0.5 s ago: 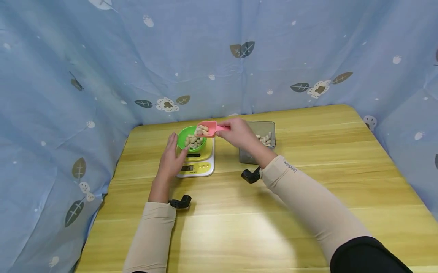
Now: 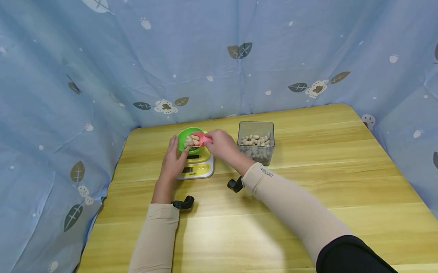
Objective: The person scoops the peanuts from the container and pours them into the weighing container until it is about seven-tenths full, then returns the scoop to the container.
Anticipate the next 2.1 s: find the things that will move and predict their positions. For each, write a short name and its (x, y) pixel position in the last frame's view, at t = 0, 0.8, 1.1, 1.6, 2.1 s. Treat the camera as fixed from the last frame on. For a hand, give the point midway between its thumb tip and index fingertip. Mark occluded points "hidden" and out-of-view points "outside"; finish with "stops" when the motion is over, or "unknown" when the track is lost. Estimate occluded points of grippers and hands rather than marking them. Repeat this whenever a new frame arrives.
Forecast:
pink plastic scoop: (199, 139) (197, 139) (207, 132) (245, 116) (259, 130)
left hand: (180, 142) (179, 142) (179, 141) (189, 134) (224, 131)
right hand: (201, 139) (203, 141) (213, 130) (252, 118) (267, 130)

